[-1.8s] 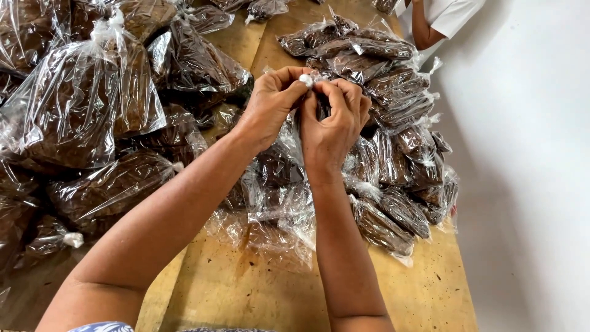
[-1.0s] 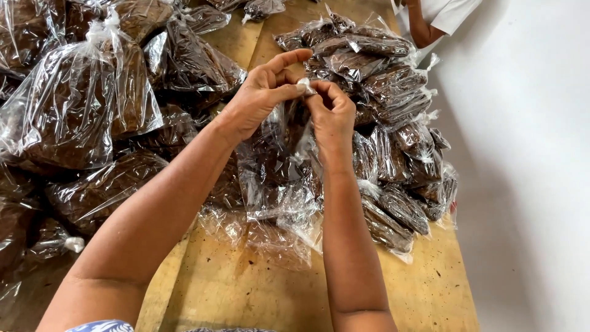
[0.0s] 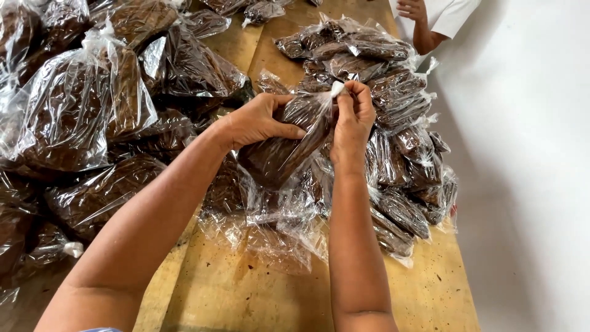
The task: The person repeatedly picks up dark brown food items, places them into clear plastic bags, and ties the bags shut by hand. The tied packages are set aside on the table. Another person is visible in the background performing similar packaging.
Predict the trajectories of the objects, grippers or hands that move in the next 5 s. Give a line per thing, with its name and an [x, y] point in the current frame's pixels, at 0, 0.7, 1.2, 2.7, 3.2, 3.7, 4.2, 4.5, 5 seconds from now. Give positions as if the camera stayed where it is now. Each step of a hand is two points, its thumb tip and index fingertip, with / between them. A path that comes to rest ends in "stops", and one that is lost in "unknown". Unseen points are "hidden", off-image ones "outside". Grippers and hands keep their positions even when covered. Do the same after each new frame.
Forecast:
clear bag of dark brown food (first): [286, 140] [222, 55] hidden [9, 46] stops
large knotted bag of dark brown food: [106, 196] [106, 196] [106, 196] [106, 196] [106, 196] [106, 196] [55, 210] [42, 209] [32, 132]
left hand: [306, 141]/[308, 113] [232, 30]/[228, 28] unknown
right hand: [338, 91]/[339, 88] [259, 132]/[269, 113] [254, 140]/[264, 117] stops

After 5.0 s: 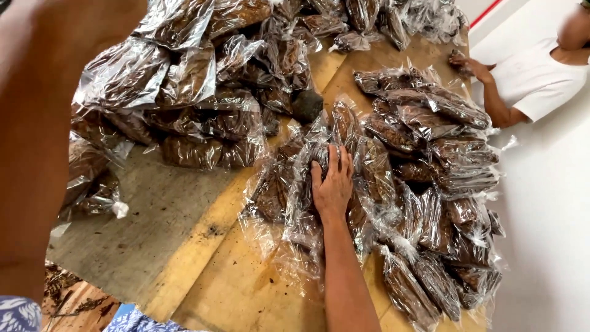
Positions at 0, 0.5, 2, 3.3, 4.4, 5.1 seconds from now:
large knotted bag of dark brown food: [148, 104] [146, 54] hidden hidden hidden hidden
clear bag of dark brown food (second): [376, 172] [376, 172] [371, 165] [365, 153] [348, 118] [343, 159]
left hand: [134, 18]/[116, 19] [181, 43]/[150, 25] [339, 173]/[341, 148] [352, 141]/[339, 152] [335, 108]/[335, 114] [361, 132]/[358, 126]
right hand: [315, 162]/[332, 144] [318, 163]/[334, 146] [359, 182]/[371, 169] [370, 146]/[376, 142] [381, 146]/[381, 152] [436, 142]/[432, 130]

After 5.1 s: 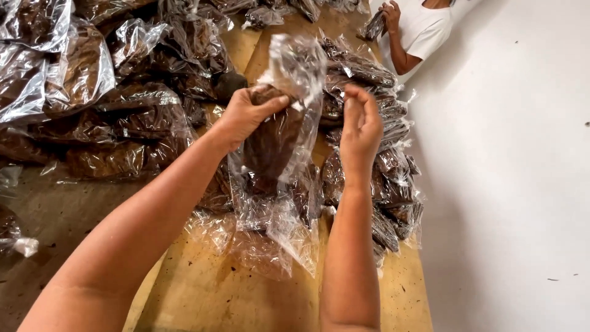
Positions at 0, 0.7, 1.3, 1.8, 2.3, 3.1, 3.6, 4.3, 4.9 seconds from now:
clear bag of dark brown food (second): [274, 134] [278, 152] [275, 153] [278, 145] [309, 121] [312, 123] [292, 162] [263, 183] [266, 188]
left hand: [285, 105]/[282, 100] [300, 142]/[297, 124] [300, 140]/[295, 129] [315, 108]/[307, 112] [283, 97]/[279, 93] [292, 130]/[289, 121] [329, 149]/[329, 125] [271, 152]/[271, 144] [266, 155]/[270, 146]
right hand: [350, 102]/[345, 93] [325, 95]/[329, 64] [348, 96]/[350, 95] [296, 120]/[298, 111] [337, 116]/[333, 116] [359, 114]/[355, 111] [316, 116]/[307, 118] [306, 108]/[296, 106] [266, 126]/[261, 116]

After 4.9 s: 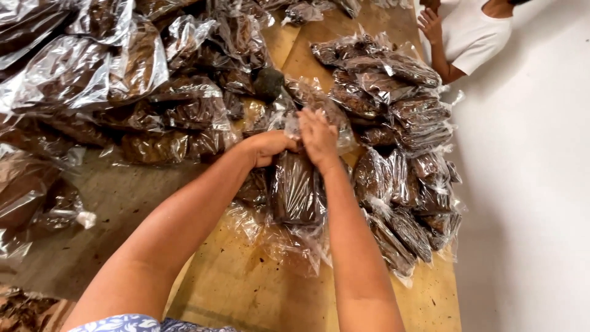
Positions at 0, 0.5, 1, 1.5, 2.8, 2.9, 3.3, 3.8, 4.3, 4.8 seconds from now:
clear bag of dark brown food (second): [297, 184] [292, 180] [290, 194] [304, 191] [292, 173] [290, 170] [293, 169] [291, 172] [292, 170] [298, 164]
left hand: [299, 151]/[303, 143] [322, 152]/[328, 144] [306, 167]/[313, 161] [339, 162]/[342, 153] [307, 122]/[305, 126] [311, 122]/[310, 131] [308, 119]/[309, 131] [315, 128]/[311, 133] [316, 126]/[311, 133] [318, 123]/[316, 131]
right hand: [302, 122]/[297, 112] [329, 128]/[319, 119] [404, 92]/[383, 83] [324, 128]/[316, 123] [290, 146]/[295, 120] [278, 155]/[290, 126] [275, 158]/[288, 131] [270, 159]/[287, 131] [270, 159]/[287, 130] [323, 125]/[323, 116]

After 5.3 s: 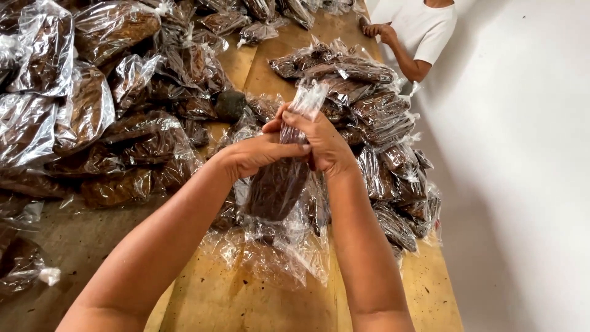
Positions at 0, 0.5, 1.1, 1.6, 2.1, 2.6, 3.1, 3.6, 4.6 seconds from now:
clear bag of dark brown food (second): [278, 183] [262, 182] [264, 161] [343, 141] [282, 177] [286, 178] [292, 155] [299, 164] [298, 160]
left hand: [308, 153]/[309, 150] [299, 145]/[304, 160] [303, 138]/[288, 158] [354, 117]/[361, 113] [301, 150]/[310, 147] [304, 130]/[302, 124] [297, 115]/[302, 101] [320, 118]/[324, 107] [325, 119]/[315, 84]
right hand: [284, 115]/[280, 116] [299, 154]/[269, 111] [324, 143]/[317, 163] [350, 143]/[338, 152] [301, 145]/[300, 146] [311, 131]/[306, 130] [312, 128]/[312, 121] [323, 128]/[322, 123] [333, 125]/[335, 121]

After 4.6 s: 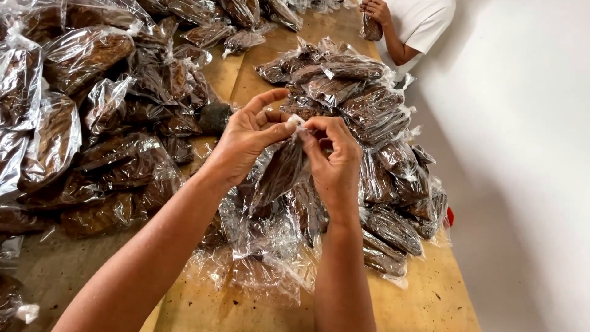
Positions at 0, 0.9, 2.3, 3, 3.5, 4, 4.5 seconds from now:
clear bag of dark brown food (second): [281, 171] [283, 178] hidden hidden [64, 153] stops
left hand: [294, 127]/[283, 91] [275, 192]/[287, 168] unknown
right hand: [305, 133]/[306, 129] [362, 125]/[361, 123] [220, 176]/[240, 146] [223, 176]/[241, 145] [229, 175]/[243, 148] [235, 179]/[242, 155] [237, 178]/[247, 154]

